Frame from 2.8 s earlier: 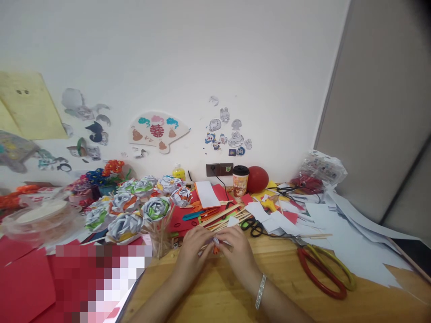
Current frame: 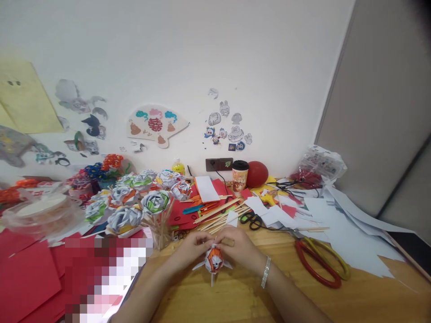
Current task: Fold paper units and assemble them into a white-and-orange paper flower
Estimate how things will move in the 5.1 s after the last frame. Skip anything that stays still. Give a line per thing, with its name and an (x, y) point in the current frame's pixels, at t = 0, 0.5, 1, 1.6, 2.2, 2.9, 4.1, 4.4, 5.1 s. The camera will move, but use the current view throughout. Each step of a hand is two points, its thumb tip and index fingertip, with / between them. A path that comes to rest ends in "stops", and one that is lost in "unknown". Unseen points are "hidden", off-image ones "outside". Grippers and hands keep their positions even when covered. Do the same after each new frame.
white-and-orange paper flower: (214, 259) (213, 255) (210, 252) (208, 242) (217, 244) (218, 246) (218, 259) (215, 255) (214, 255)
left hand: (217, 241)/(217, 249) (217, 236)/(210, 242) (210, 231)/(207, 238) (208, 226)/(204, 233) (214, 234)/(213, 231) (215, 238)/(215, 238) (216, 247)/(215, 251) (213, 236)/(212, 242) (213, 239)/(208, 242)
right hand: (216, 245)/(214, 245) (215, 242)/(211, 247) (213, 246)/(205, 247) (216, 239)/(208, 231) (218, 232)/(219, 232) (216, 235)/(219, 239) (218, 247)/(218, 250) (217, 241)/(215, 242) (214, 246)/(212, 248)

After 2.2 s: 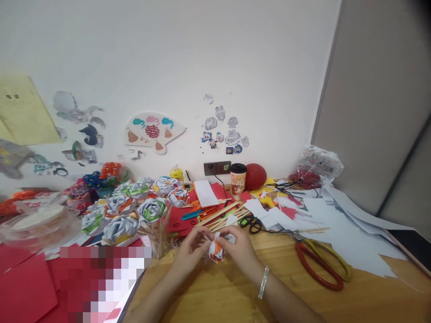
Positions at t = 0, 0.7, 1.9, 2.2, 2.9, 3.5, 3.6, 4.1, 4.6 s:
white-and-orange paper flower: (216, 250) (217, 252) (218, 266) (215, 263) (213, 262) (209, 255) (208, 251) (214, 249) (220, 252)
left hand: (212, 241)/(212, 237) (213, 244)/(214, 244) (215, 254)/(215, 258) (212, 242)/(211, 249) (212, 245)/(207, 249) (209, 239)/(205, 243) (209, 237)/(204, 240) (209, 236)/(206, 238) (220, 249)/(220, 241)
right hand: (217, 238)/(218, 238) (215, 241)/(218, 245) (218, 253)/(218, 257) (216, 247)/(214, 248) (213, 253)/(211, 254) (210, 258)/(200, 247) (210, 257)/(201, 245) (217, 235)/(216, 233) (218, 236)/(215, 237)

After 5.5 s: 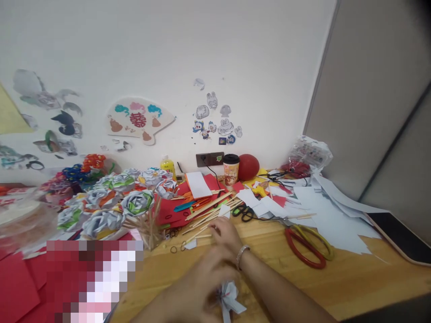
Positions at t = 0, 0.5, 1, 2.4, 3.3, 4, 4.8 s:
white-and-orange paper flower: (228, 297) (204, 246) (205, 233) (204, 228) (213, 229) (216, 229) (210, 233)
left hand: (230, 299)/(233, 270) (207, 238)/(209, 242) (199, 225)/(202, 223) (202, 232)/(206, 225) (206, 236)/(209, 231) (202, 238)/(208, 231) (200, 231)/(206, 227)
right hand: (212, 229)/(206, 229) (212, 220)/(207, 230) (211, 222)/(211, 222) (205, 234)/(205, 225) (220, 213)/(217, 216) (221, 214)/(220, 213) (208, 228)/(205, 223)

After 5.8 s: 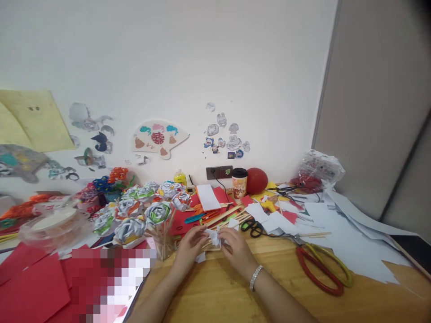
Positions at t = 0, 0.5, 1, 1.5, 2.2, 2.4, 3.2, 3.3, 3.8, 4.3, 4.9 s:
white-and-orange paper flower: (211, 240) (213, 241) (215, 242) (212, 245) (215, 255) (215, 262) (215, 272) (213, 274) (213, 245) (215, 250) (211, 244)
left hand: (207, 238)/(207, 228) (206, 237)/(206, 239) (211, 239)/(210, 237) (209, 235)/(211, 235) (215, 245)/(219, 239) (217, 248)/(214, 247) (214, 262)/(213, 258) (213, 260)/(211, 257) (213, 240)/(218, 237) (216, 243)/(219, 239) (215, 247)/(214, 235)
right hand: (224, 245)/(216, 241) (220, 253)/(213, 240) (218, 244)/(214, 241) (217, 238)/(218, 235) (215, 244)/(217, 242) (213, 250)/(220, 248) (217, 260)/(215, 258) (216, 258)/(214, 258) (220, 237)/(221, 238) (222, 241)/(219, 244) (219, 239)/(214, 233)

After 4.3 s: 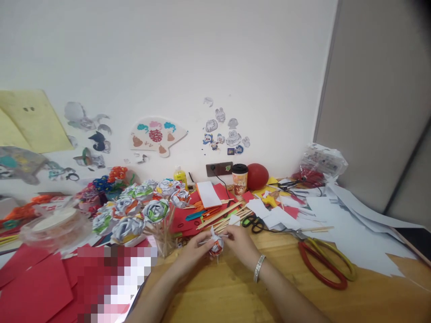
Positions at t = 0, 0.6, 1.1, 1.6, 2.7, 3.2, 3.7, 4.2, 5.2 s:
white-and-orange paper flower: (216, 247) (212, 240) (210, 237) (212, 239) (214, 261) (215, 236) (211, 233) (210, 237) (217, 251)
left hand: (216, 240)/(220, 235) (215, 243)/(214, 232) (210, 238)/(212, 227) (206, 233)/(215, 229) (216, 247)/(216, 248) (210, 231)/(214, 228) (209, 230)/(211, 230) (210, 234)/(211, 229) (217, 242)/(217, 238)
right hand: (222, 237)/(220, 240) (219, 235)/(214, 230) (219, 232)/(213, 226) (219, 232)/(219, 239) (220, 250)/(222, 256) (226, 233)/(225, 241) (220, 237)/(213, 223) (217, 244)/(210, 228) (218, 238)/(218, 236)

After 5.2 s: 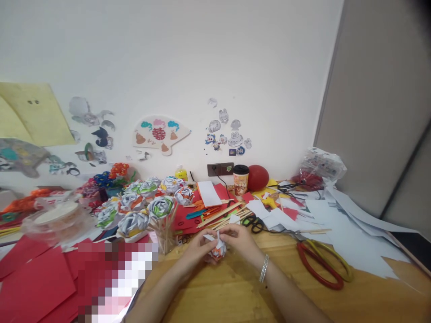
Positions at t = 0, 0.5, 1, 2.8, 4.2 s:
white-and-orange paper flower: (218, 249) (218, 253) (218, 265) (210, 241) (216, 260)
left hand: (218, 240)/(218, 237) (219, 241)/(215, 242) (222, 250)/(216, 255) (211, 227)/(219, 231) (218, 247)/(215, 246)
right hand: (219, 236)/(218, 234) (218, 240)/(224, 238) (218, 251)/(220, 247) (221, 235)/(213, 233) (219, 249)/(220, 245)

